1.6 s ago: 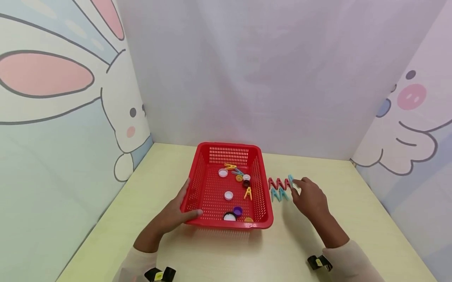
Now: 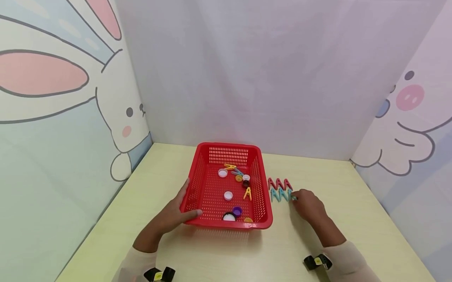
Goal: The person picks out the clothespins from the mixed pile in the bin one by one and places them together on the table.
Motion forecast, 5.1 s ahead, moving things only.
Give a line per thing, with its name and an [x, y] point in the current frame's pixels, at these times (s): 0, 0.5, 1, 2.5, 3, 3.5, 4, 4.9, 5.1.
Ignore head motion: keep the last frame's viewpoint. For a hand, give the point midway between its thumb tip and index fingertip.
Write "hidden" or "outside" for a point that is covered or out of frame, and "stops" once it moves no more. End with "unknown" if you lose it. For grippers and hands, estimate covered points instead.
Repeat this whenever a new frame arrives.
right hand: [294, 202] [295, 203] [296, 200] [273, 178] [256, 174] [249, 177] [242, 181] [240, 185] [240, 186]

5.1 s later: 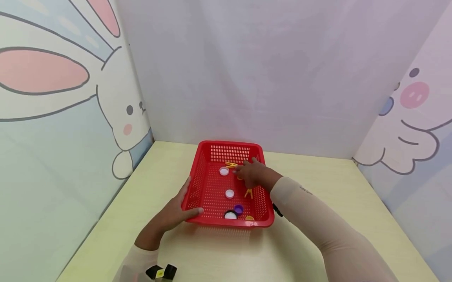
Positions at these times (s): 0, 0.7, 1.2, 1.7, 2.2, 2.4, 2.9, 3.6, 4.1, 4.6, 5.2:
teal clothespin: hidden hidden hidden hidden hidden hidden [247, 170] [258, 169] [276, 179] [280, 192] [279, 200]
right hand: [242, 185] [240, 181] [240, 172] [240, 167] [240, 166] [243, 169] [251, 176] [259, 177] [275, 184] [281, 199] [279, 211]

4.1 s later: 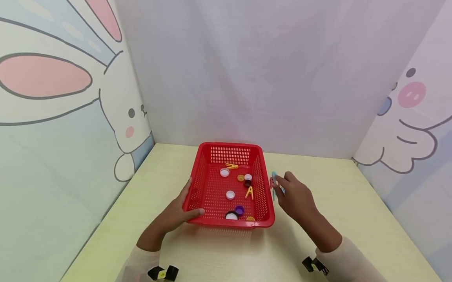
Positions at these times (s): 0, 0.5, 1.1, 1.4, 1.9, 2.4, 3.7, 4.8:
teal clothespin: [275, 179] [280, 192] [280, 200] [279, 205] [279, 207] [279, 207] [279, 208] hidden
right hand: [275, 184] [281, 199] [279, 211] [278, 214] [278, 216] [279, 217] [276, 193] [250, 188]

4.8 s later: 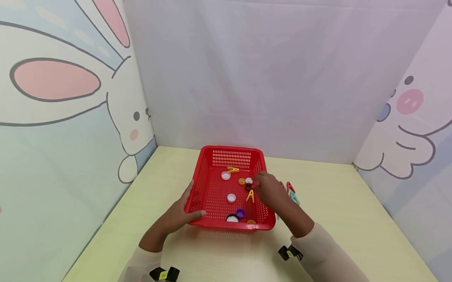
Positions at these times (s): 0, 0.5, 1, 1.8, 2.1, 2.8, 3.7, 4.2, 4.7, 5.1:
yellow clothespin: [250, 196] hidden hidden [251, 192] [251, 192] hidden hidden hidden [241, 195] [246, 186]
right hand: [251, 190] [242, 199] [241, 211] [243, 217] [244, 218] [243, 215] [240, 209] [242, 211] [243, 202] [251, 195]

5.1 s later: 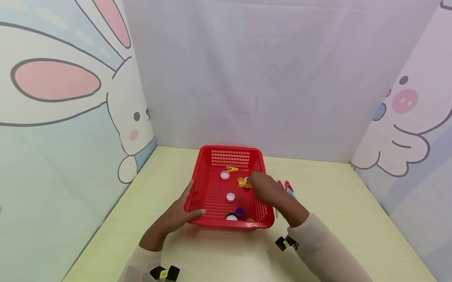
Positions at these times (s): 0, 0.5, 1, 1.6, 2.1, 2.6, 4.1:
yellow clothespin: [245, 185] [248, 181] [256, 177] [278, 178] [289, 191] [289, 202] [288, 207]
right hand: [249, 194] [253, 189] [260, 185] [280, 185] [288, 199] [289, 211] [288, 217]

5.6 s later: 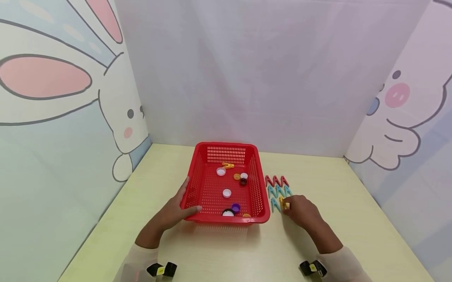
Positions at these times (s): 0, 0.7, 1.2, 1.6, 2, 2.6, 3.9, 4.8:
right hand: [285, 212] [284, 200] [268, 184] [259, 177] [253, 167] [239, 156] unknown

